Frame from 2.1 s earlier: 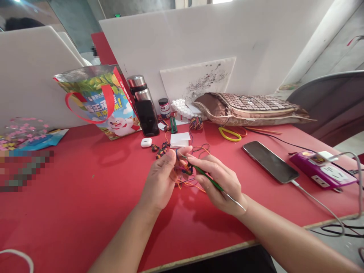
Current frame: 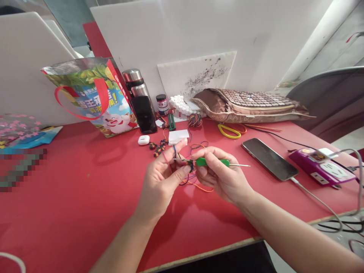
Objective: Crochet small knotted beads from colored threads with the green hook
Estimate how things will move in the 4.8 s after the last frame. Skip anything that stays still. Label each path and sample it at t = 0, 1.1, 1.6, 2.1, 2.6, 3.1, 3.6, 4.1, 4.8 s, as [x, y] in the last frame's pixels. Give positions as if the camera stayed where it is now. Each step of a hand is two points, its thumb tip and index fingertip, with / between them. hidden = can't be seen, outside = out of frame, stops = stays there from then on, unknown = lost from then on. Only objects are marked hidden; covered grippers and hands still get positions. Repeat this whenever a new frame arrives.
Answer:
green crochet hook: [212, 162] [191, 166] [211, 172] [205, 160] [217, 162] [213, 161] [207, 161] [220, 165] [229, 161]
multicolored thread with crocheted bead: [190, 165] [172, 160] [187, 165] [189, 164] [194, 175] [190, 172] [189, 170] [203, 188] [201, 185]
left hand: [194, 165]/[187, 141] [178, 152]/[174, 152] [192, 158]/[191, 160] [196, 164]/[186, 143] [197, 172]/[194, 148] [194, 168]/[191, 148] [197, 170]/[189, 145] [212, 191]/[211, 161] [209, 188]/[207, 170]
right hand: [205, 152]/[193, 158] [176, 184]/[183, 193] [196, 171]/[191, 158] [205, 155]/[196, 155] [209, 146]/[206, 162] [207, 147]/[202, 160] [203, 157]/[196, 162] [210, 146]/[208, 171] [216, 144]/[215, 166]

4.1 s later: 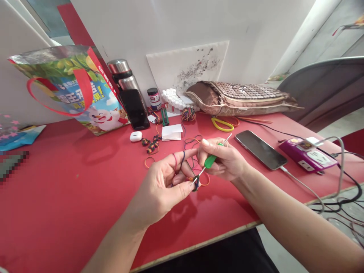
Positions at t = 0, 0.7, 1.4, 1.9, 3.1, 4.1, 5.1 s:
green crochet hook: [212, 159] [220, 154] [219, 152] [218, 151] [216, 151] [216, 153] [209, 167]
multicolored thread with crocheted bead: [195, 183] [193, 180] [191, 176] [188, 172] [187, 171] [186, 170] [175, 159]
left hand: [204, 185]/[203, 155] [202, 182]/[199, 164] [195, 173]/[192, 147] [196, 172]/[187, 147] [195, 170]/[185, 146] [192, 168]/[184, 147] [181, 156]/[172, 143]
right hand: [201, 140]/[201, 165] [208, 137]/[207, 160] [206, 136]/[205, 156] [204, 135]/[203, 154] [199, 135]/[201, 152] [200, 137]/[202, 156] [184, 166]/[184, 166]

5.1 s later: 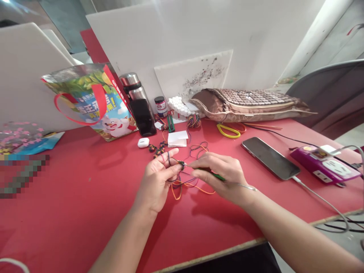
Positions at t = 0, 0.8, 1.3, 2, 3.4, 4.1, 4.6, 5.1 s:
green crochet hook: [215, 175] [201, 193] [199, 193] [209, 163] [204, 158] [204, 158] [205, 157] [203, 159]
left hand: [187, 163]/[179, 149] [180, 164]/[176, 145] [174, 163]/[176, 141] [180, 166]/[185, 157] [183, 161]/[178, 144] stops
right hand: [190, 173]/[190, 174] [183, 179]/[174, 171] [185, 178]/[178, 173] [192, 163]/[193, 169] [197, 155]/[194, 157] [197, 157]/[194, 157] [200, 155]/[195, 155] [195, 158]/[192, 159]

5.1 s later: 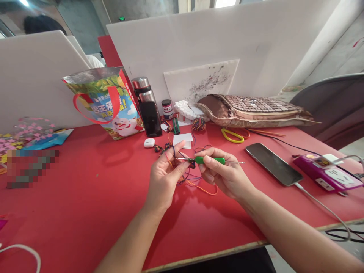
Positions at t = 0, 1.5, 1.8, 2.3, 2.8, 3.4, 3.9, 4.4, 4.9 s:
green crochet hook: [210, 160] [213, 166] [209, 172] [210, 176] [215, 169] [222, 164] [228, 162] [228, 159] [215, 158]
left hand: [194, 161]/[185, 143] [192, 158]/[178, 140] [196, 159]/[179, 138] [199, 161]/[182, 139] [194, 162]/[179, 138] [193, 162]/[178, 139] [194, 163]/[182, 141] [199, 168]/[190, 144] [197, 161]/[183, 140]
right hand: [203, 158]/[199, 159] [202, 162]/[197, 160] [198, 169]/[194, 162] [199, 172]/[192, 165] [207, 166]/[201, 161] [213, 160]/[207, 159] [220, 158]/[214, 157] [224, 155]/[217, 158] [212, 153]/[204, 152]

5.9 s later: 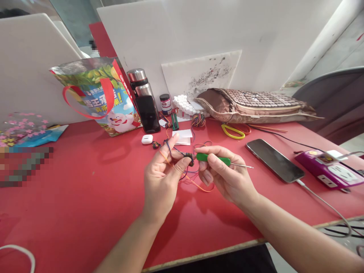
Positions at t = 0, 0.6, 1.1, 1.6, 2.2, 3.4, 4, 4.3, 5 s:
green crochet hook: [213, 159] [201, 174] [199, 166] [198, 165] [208, 158] [215, 155] [217, 172] [224, 169] [220, 157]
multicolored thread with crocheted bead: [189, 159] [180, 164] [182, 158] [182, 156] [189, 167] [192, 169] [192, 169] [195, 164] [196, 169]
left hand: [190, 155]/[177, 135] [188, 155]/[174, 135] [187, 154]/[174, 132] [186, 153]/[172, 131] [196, 167]/[189, 141] [203, 173]/[190, 142] [205, 174]/[190, 141] [199, 164]/[188, 140] [198, 165]/[188, 141]
right hand: [207, 155]/[199, 151] [188, 168]/[172, 164] [189, 162]/[177, 153] [188, 162]/[179, 152] [203, 152]/[195, 162] [206, 144]/[201, 159] [196, 171]/[184, 165] [201, 163]/[192, 161] [208, 148]/[206, 162]

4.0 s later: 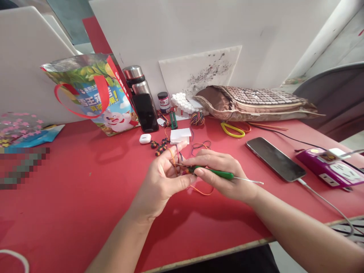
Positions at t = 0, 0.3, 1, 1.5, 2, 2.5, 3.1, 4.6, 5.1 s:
green crochet hook: [216, 173] [224, 170] [220, 157] [227, 156] [230, 162] [229, 178] [210, 184] [225, 155] [225, 164]
multicolored thread with crocheted bead: [191, 170] [194, 164] [194, 171] [190, 167] [188, 164] [189, 163] [180, 162] [190, 167] [193, 170]
left hand: [204, 176]/[189, 141] [198, 165]/[187, 139] [196, 166]/[187, 140] [190, 161]/[180, 139] [186, 160]/[175, 137] [189, 159]/[180, 145] [182, 157]/[171, 138] [191, 163]/[184, 138] [199, 164]/[187, 137]
right hand: [195, 173]/[182, 166] [200, 164]/[190, 162] [208, 148]/[205, 163] [209, 148]/[212, 162] [207, 154]/[209, 166] [199, 171]/[198, 173] [189, 175]/[181, 164] [214, 153]/[206, 162] [211, 165]/[202, 166]

